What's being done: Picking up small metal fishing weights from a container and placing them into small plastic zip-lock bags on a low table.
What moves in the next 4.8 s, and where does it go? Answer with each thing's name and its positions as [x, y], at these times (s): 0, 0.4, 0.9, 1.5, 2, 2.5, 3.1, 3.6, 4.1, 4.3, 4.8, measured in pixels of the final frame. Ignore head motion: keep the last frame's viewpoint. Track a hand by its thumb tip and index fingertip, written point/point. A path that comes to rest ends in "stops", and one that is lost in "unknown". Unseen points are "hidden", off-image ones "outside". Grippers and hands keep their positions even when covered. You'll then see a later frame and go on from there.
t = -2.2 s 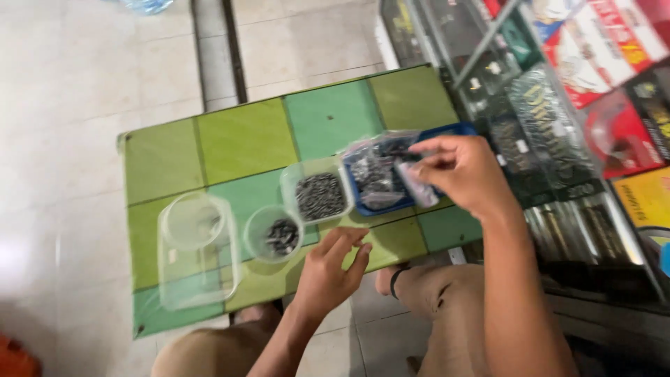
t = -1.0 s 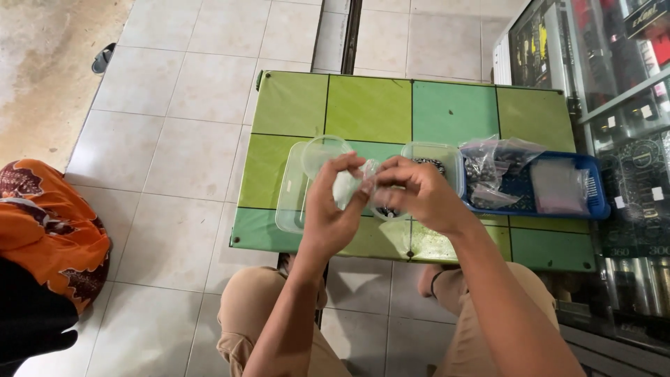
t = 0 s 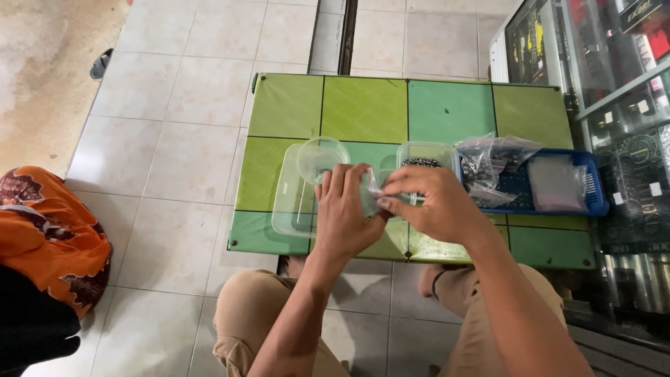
small clear zip-lock bag: [370, 191] [366, 191] [350, 182] [362, 194] [357, 192] [362, 194] stops
left hand: [381, 212]/[370, 167] [377, 204]/[368, 171] [368, 184]/[363, 174] [380, 210]/[374, 185] [374, 197]/[368, 192] [371, 199]/[365, 190] [371, 201]/[365, 187] stops
right hand: [381, 202]/[377, 196] [375, 208]/[369, 190] [379, 205]/[379, 202] [386, 203]/[385, 200] [387, 176]/[388, 182] [380, 185]/[389, 195] [383, 208]/[397, 210] [372, 204]/[393, 193] [384, 184]/[397, 202] [402, 180]/[394, 183] [392, 192]/[399, 199]

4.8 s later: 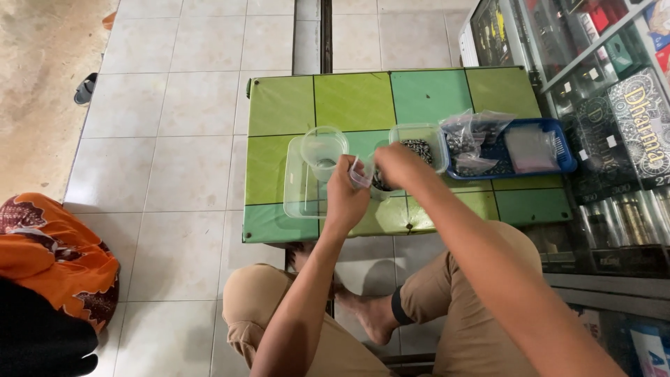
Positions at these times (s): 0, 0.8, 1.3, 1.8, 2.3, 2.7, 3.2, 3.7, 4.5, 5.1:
right hand: [382, 174]/[389, 180] [383, 167]/[382, 167] [384, 176]/[377, 177] [381, 182]/[376, 184] [381, 184]/[383, 176] [387, 164]/[381, 163] [381, 189]/[380, 186] [379, 184]/[378, 182] [374, 181]/[372, 179] [381, 154]/[374, 154]

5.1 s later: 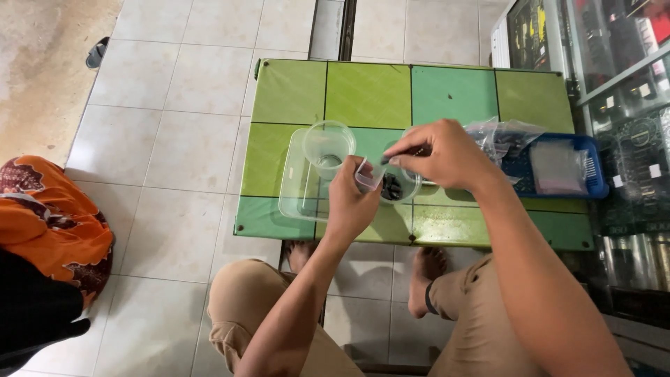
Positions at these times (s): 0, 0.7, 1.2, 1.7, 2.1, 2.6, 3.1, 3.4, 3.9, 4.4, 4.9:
right hand: [398, 161]/[390, 159] [385, 183]/[382, 182] [389, 158]/[386, 152] [385, 177]/[384, 178] [397, 166]/[405, 175] [393, 184]/[397, 187] [390, 184]/[390, 187] [388, 176]/[390, 180] [391, 185]/[392, 189] [390, 191]/[391, 189] [394, 167]/[392, 168]

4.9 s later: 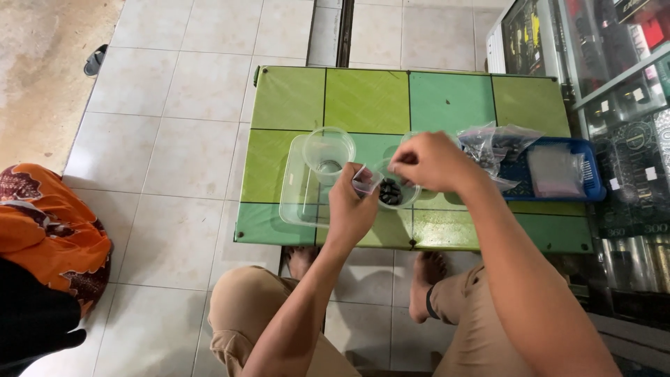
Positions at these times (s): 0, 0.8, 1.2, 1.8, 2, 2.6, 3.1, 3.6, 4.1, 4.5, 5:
right hand: [394, 171]/[392, 172] [391, 201]/[394, 202] [390, 201]/[398, 203] [398, 167]/[389, 167] [386, 170]/[377, 160] [392, 197]/[386, 196] [393, 197]/[385, 196] [395, 161]/[393, 164] [384, 195]/[380, 191] [388, 197]/[384, 192] [397, 167]/[396, 169]

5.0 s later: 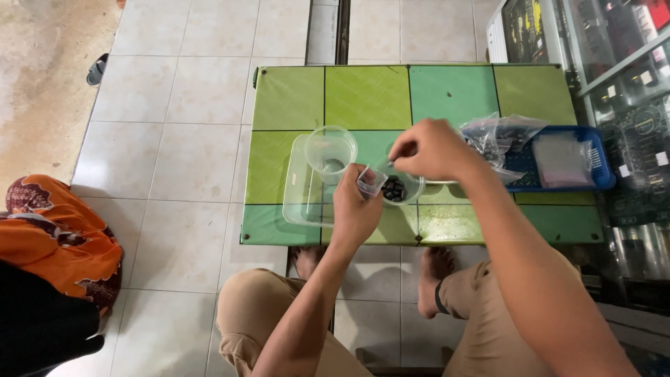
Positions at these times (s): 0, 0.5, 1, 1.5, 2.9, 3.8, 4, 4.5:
small clear zip-lock bag: [371, 182] [369, 182] [369, 185] [368, 181] [370, 184] [430, 162] [460, 154] [538, 144]
left hand: [376, 186]/[372, 181] [375, 186]/[372, 180] [376, 185]/[373, 182] [375, 185]/[372, 180] [375, 186]/[372, 180] [405, 155]/[420, 158] [456, 156]/[446, 132] [538, 221]/[533, 194]
right hand: [397, 164]/[396, 166] [390, 196]/[391, 193] [385, 194]/[383, 191] [382, 170]/[378, 159] [394, 171]/[384, 165] [440, 167]/[439, 154] [493, 151]/[489, 142] [564, 136]/[563, 132]

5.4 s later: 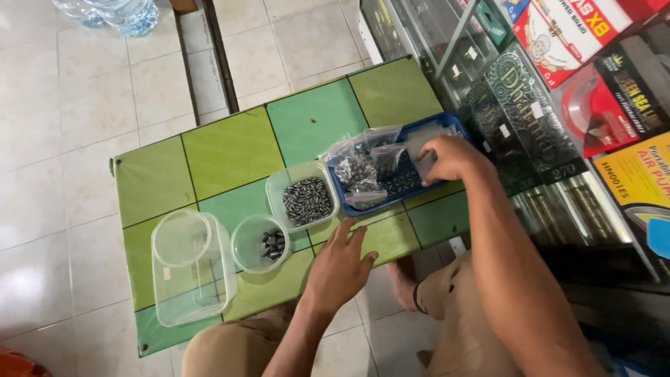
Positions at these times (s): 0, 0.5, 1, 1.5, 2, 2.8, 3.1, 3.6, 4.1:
small clear zip-lock bag: [424, 149] [426, 155] [336, 204] [237, 254] [220, 273] [205, 270] [202, 251] [207, 247] [208, 272]
left hand: [374, 254]/[362, 230] [370, 257]/[362, 231] [313, 230]/[306, 216] [231, 263]/[226, 255] [213, 314]/[161, 253] [227, 287]/[190, 245] [185, 270]/[175, 265] [203, 278]/[148, 249] [232, 267]/[185, 246]
right hand: [425, 184]/[422, 165] [437, 157]/[432, 156] [340, 193]/[334, 182] [233, 257]/[231, 239] [224, 264]/[211, 273] [210, 275]/[211, 273] [214, 238]/[220, 242] [234, 230]/[222, 222] [219, 298]/[191, 284]

